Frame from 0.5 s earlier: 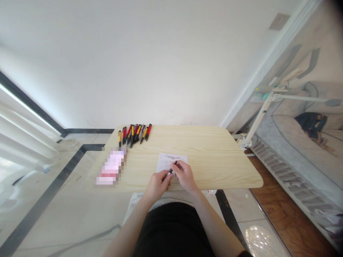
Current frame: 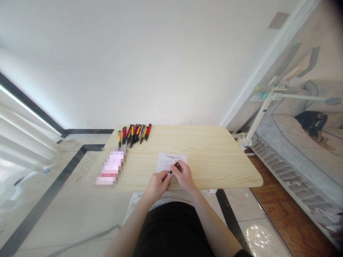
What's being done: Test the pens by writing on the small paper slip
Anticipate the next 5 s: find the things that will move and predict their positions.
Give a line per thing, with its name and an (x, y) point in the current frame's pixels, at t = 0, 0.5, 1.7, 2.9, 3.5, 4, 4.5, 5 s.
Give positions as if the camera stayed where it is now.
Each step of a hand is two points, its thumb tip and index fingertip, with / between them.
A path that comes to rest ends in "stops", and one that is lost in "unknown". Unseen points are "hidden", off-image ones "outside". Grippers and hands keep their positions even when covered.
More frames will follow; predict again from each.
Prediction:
white pen with black grip: (168, 175) (169, 175) (169, 175) (168, 173) (165, 162) (160, 164) stops
left hand: (172, 175)/(170, 184) (173, 176)/(173, 182) (173, 176)/(173, 179) (170, 174)/(172, 172) (151, 162)/(157, 162) (157, 163)/(160, 163) stops
right hand: (171, 167)/(174, 170) (171, 167)/(174, 171) (177, 165)/(172, 163) (178, 165)/(174, 165) (180, 163)/(178, 161) (174, 166)/(172, 163) (174, 167)/(171, 165) (174, 166)/(173, 172)

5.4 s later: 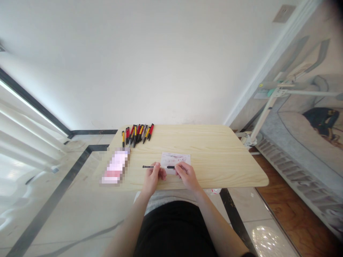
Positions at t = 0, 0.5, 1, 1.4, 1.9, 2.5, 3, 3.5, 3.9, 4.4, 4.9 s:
left hand: (159, 163)/(162, 171) (158, 163)/(159, 173) (157, 163)/(158, 173) (157, 163)/(158, 174) (156, 162)/(157, 174) (158, 163)/(159, 175) (159, 164)/(160, 174) (156, 162)/(152, 156) (155, 162)/(152, 155) (160, 163)/(162, 165) (155, 162)/(160, 166)
right hand: (176, 166)/(176, 173) (176, 168)/(173, 166) (176, 167)/(174, 168) (176, 168)/(175, 174) (172, 173)/(172, 167) (173, 171)/(172, 169) (174, 169)/(172, 174) (175, 168)/(174, 168) (174, 169)/(172, 170) (173, 170)/(169, 169) (173, 171)/(170, 167)

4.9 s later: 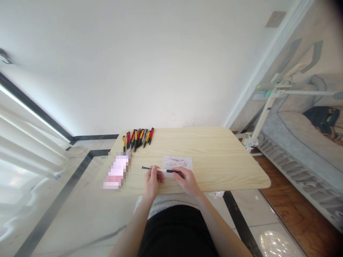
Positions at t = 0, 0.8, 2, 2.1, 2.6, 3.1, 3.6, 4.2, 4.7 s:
right hand: (173, 175)/(171, 171) (177, 171)/(175, 177) (177, 171)/(175, 177) (177, 170)/(175, 178) (175, 173)/(173, 171) (176, 171)/(174, 178) (175, 173)/(172, 171) (176, 171)/(173, 177) (175, 172)/(173, 169)

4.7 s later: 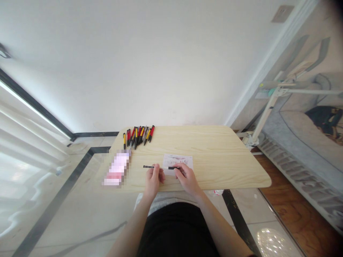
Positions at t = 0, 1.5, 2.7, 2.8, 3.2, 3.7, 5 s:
white pen with black grip: (162, 168) (162, 169) (163, 170) (163, 168) (166, 165) (166, 165) (207, 161)
left hand: (158, 165)/(163, 173) (158, 166)/(164, 181) (160, 166)/(164, 179) (159, 165)/(163, 170) (158, 164)/(154, 157) (155, 164)/(153, 156) (175, 177)/(179, 172)
right hand: (176, 170)/(173, 168) (175, 171)/(172, 169) (176, 170)/(179, 180) (178, 169)/(179, 179) (180, 167)/(178, 174) (178, 168)/(176, 174) (192, 160)/(197, 163)

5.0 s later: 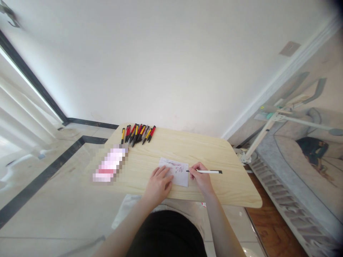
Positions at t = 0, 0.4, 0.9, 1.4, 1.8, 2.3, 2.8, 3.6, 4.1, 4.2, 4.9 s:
white pen with black grip: (205, 171) (197, 164) (196, 164) (194, 165) (193, 165) (194, 165) (200, 165) (183, 174) (179, 171) (178, 169) (160, 177)
left hand: (170, 182)/(175, 178) (170, 182)/(175, 178) (170, 182)/(175, 178) (170, 182)/(175, 178) (170, 182)/(175, 178) (170, 182)/(175, 177) (170, 181)/(174, 175) (177, 190)/(174, 181) (173, 184)/(174, 180) (169, 178)/(172, 175) (160, 170)/(159, 184)
right hand: (190, 168)/(194, 171) (186, 160)/(189, 165) (185, 160)/(188, 165) (184, 161)/(186, 166) (184, 161)/(186, 166) (186, 159)/(188, 165) (192, 157)/(191, 161) (180, 166)/(177, 160) (181, 166)/(178, 158) (181, 168)/(179, 160) (171, 186)/(167, 179)

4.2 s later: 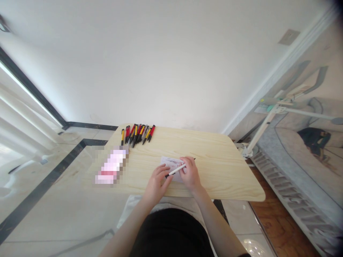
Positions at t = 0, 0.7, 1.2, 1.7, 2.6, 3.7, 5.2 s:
white pen with black grip: (180, 168) (162, 176) (162, 176) (163, 177) (161, 175) (181, 174) (219, 148)
left hand: (171, 177)/(173, 174) (161, 169)/(161, 184) (159, 169)/(159, 183) (159, 170)/(159, 185) (157, 168)/(158, 182) (163, 171)/(164, 184) (167, 176)/(166, 190)
right hand: (182, 166)/(180, 158) (173, 185)/(169, 178) (171, 185)/(170, 188) (172, 184)/(171, 193) (173, 183)/(171, 189) (180, 181)/(177, 177) (221, 152)/(220, 149)

